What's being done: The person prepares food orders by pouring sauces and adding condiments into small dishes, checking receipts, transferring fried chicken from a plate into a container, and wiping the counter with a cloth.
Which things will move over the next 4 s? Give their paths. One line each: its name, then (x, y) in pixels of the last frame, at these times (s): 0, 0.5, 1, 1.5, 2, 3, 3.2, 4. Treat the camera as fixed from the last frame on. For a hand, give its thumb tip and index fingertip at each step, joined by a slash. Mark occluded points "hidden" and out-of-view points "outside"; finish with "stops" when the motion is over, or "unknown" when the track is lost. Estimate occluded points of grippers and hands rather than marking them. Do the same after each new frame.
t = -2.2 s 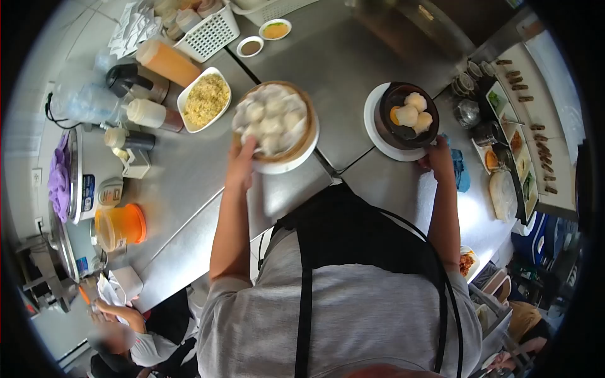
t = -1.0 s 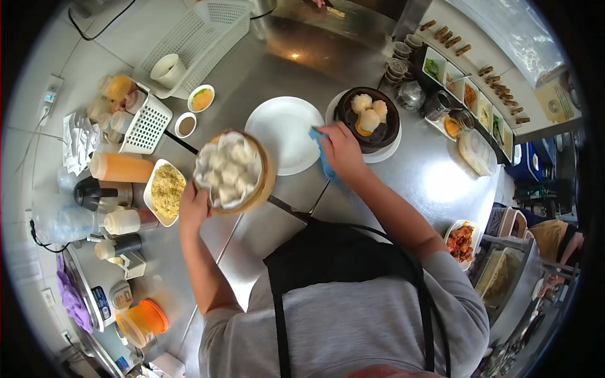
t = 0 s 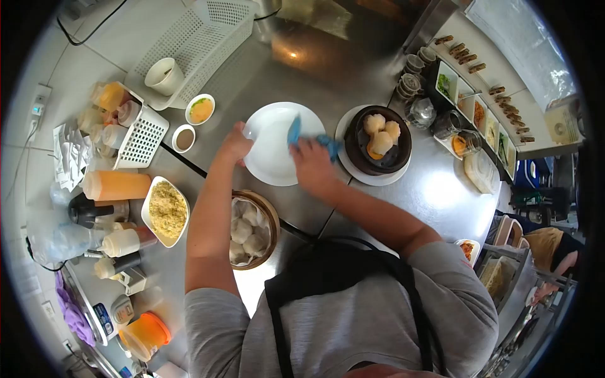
light bamboo steamer of white dumplings: (246, 229) (246, 229) (246, 229) (244, 228) (278, 134) stops
blue cloth: (313, 141) (279, 161) (391, 203) stops
wooden clothespin: hidden hidden hidden hidden hidden hidden (382, 76) (327, 114)
left hand: (251, 141)/(246, 127) (248, 139)/(248, 130) (231, 147)/(226, 130) (224, 203)/(221, 193) (246, 122)/(242, 122) (241, 121)/(243, 120) (237, 121)/(242, 126) (235, 123)/(232, 119)
right hand: (300, 161)/(294, 146) (276, 183)/(263, 177) (396, 173)/(387, 170) (392, 113)/(391, 111) (401, 115)/(395, 109) (419, 97)/(422, 84) (385, 85)/(383, 61) (334, 109)/(342, 110)

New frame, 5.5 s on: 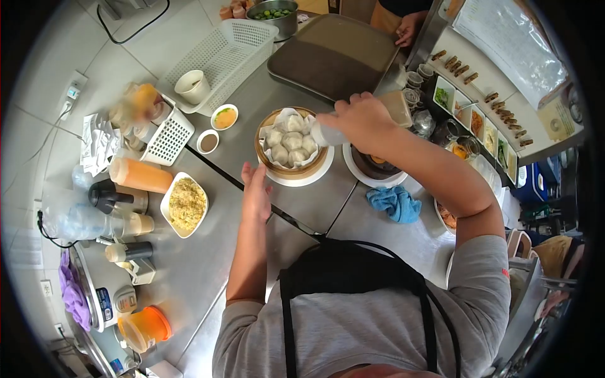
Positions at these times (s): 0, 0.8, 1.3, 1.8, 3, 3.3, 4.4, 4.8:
light bamboo steamer of white dumplings: (291, 142) (292, 142) (295, 140) (304, 116) (298, 117) stops
round white plate: (297, 152) (298, 153) (298, 153) (302, 126) stops
squeeze bottle of dark sauce: (364, 120) (336, 117) (352, 121) (433, 133) (241, 174) stops
wooden clothespin: hidden hidden hidden (336, 103) (359, 109) stops
wooden clothespin: hidden hidden hidden hidden (518, 129) (530, 145) (468, 172) (468, 172)
left hand: (260, 163)/(248, 164) (270, 167)/(260, 163) (281, 169)/(274, 168) (286, 136)/(294, 137) (255, 164)/(224, 161) (266, 191)/(240, 187) (459, 190)/(452, 183) (459, 189)/(453, 181)
right hand: (351, 132)/(322, 117) (334, 130)/(306, 114) (369, 138)/(345, 99) (433, 147)/(414, 124) (520, 130)/(522, 130) (531, 143)/(532, 142) (453, 211)/(456, 203) (462, 204)/(467, 196)

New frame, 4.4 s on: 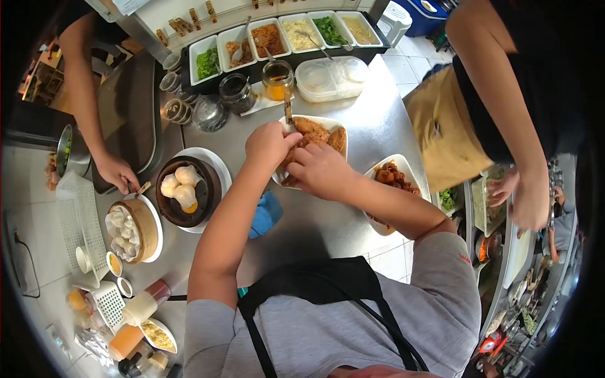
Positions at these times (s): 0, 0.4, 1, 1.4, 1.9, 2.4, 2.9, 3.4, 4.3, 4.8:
dark steamer with three dumplings: (188, 191) (188, 191) (188, 191) (188, 191) (188, 191) (188, 191) (188, 191) (188, 191) (120, 142) (125, 130)
round white plate: (196, 190) (196, 190) (196, 190) (196, 190) (196, 190) (196, 190) (196, 190) (196, 190) (128, 147) (131, 135)
blue cloth: (266, 214) (266, 214) (266, 214) (266, 214) (247, 214) (229, 214) (251, 195) (209, 208) (176, 142) (173, 136)
white square dish of fried chicken: (312, 149) (312, 149) (309, 150) (295, 149) (217, 239) (244, 263) (152, 238) (126, 244) stops
wooden clothespin: (288, 109) (288, 109) (288, 109) (254, 120) (162, 219) (195, 242) (115, 240) (111, 262) stops
left hand: (296, 138)/(283, 140) (290, 144)/(278, 140) (278, 168)/(281, 155) (253, 185)/(251, 168) (194, 283)/(188, 265) (219, 298)/(216, 281) (154, 275)/(149, 263) (138, 264)/(138, 263) (121, 185)/(120, 183) (169, 292)/(165, 296)
right hand: (299, 180)/(295, 169) (304, 160)/(306, 143) (337, 136)/(334, 129) (316, 250)/(304, 242) (250, 213)/(245, 203) (223, 236)/(220, 236) (228, 197)/(229, 187) (180, 212)/(184, 213) (148, 135)/(152, 128) (142, 134)/(149, 114)

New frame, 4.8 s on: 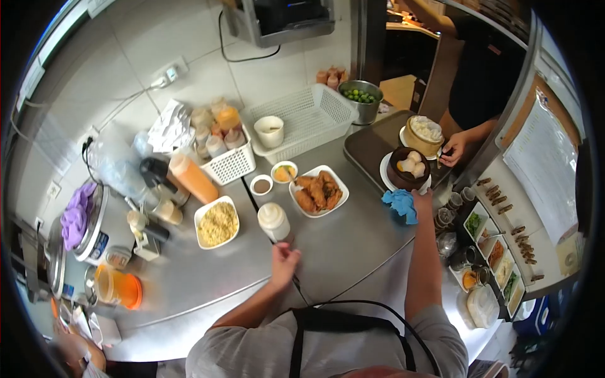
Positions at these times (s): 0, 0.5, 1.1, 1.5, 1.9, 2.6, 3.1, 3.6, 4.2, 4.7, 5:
blue cloth: (400, 205) (384, 225) (383, 227) (378, 227) (378, 234) (381, 242) (234, 265) stops
squeeze bottle of dark sauce: (275, 224) (264, 208) (163, 190) (177, 194) (182, 197) stops
white paper receipt: hidden hidden hidden hidden hidden hidden (159, 195) (108, 296) (20, 126) hidden hidden
white paper receipt: hidden hidden hidden hidden hidden hidden hidden hidden (101, 266) (109, 291) (123, 304)
left hand: (298, 252)/(288, 246) (263, 196)/(237, 180) (162, 177)/(137, 179) (176, 180)/(148, 180) (277, 6)/outside outside (151, 208)/(149, 187) (82, 299)/(105, 286) (89, 268)/(91, 265) (104, 300)/(101, 292) (118, 313)/(112, 303)
right hand: (415, 190)/(427, 188) (378, 241)/(384, 231) (378, 242)/(384, 233) (379, 242)/(385, 233) (379, 240)/(384, 231) (380, 239)/(384, 230) (236, 258)/(235, 235) (109, 294)/(99, 277) (29, 121)/(24, 121) unknown

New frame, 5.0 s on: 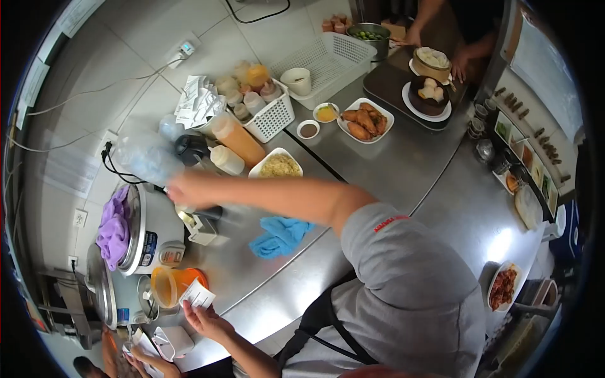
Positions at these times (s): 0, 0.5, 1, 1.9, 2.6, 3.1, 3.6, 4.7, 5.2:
white paper receipt: (198, 297) (241, 307) (262, 318) outside outside outside outside hidden hidden
white paper receipt: hidden hidden (247, 305) outside outside outside hidden hidden hidden
left hand: (195, 309)/(184, 300) (239, 317)/(220, 306) (256, 333)/(249, 320) outside outside outside outside unknown
right hand: (175, 196)/(182, 194) (286, 302)/(288, 301) (272, 322)/(266, 315) outside outside outside outside unknown

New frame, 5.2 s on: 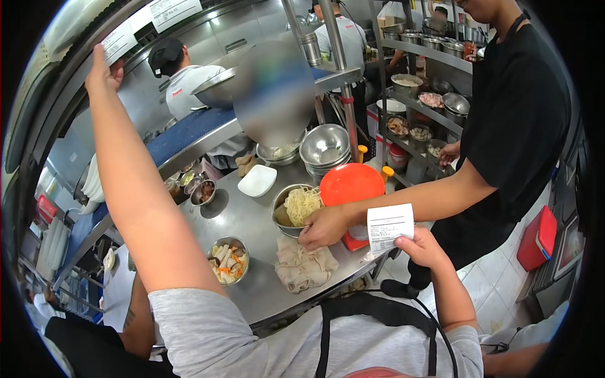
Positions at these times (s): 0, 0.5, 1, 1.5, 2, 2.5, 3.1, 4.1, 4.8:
white paper receipt: (390, 227) (508, 243) (534, 300) (538, 238) (543, 193) (526, 118) (501, 39) hidden hidden
left hand: (102, 44)/(106, 61) (310, 282)/(327, 225) (507, 278)/(515, 265) (531, 228)/(530, 230) (533, 180)/(530, 178) (536, 138)/(534, 130) (514, 97)/(514, 89) (536, 145)/(537, 153) (524, 307)/(513, 316)
right hand: (398, 242)/(389, 235) (512, 248)/(503, 242) (534, 306)/(531, 302) (541, 242)/(538, 237) (546, 195)/(544, 192) (531, 122)/(527, 117) (505, 46)/(503, 39) (521, 74)/(521, 78) unknown

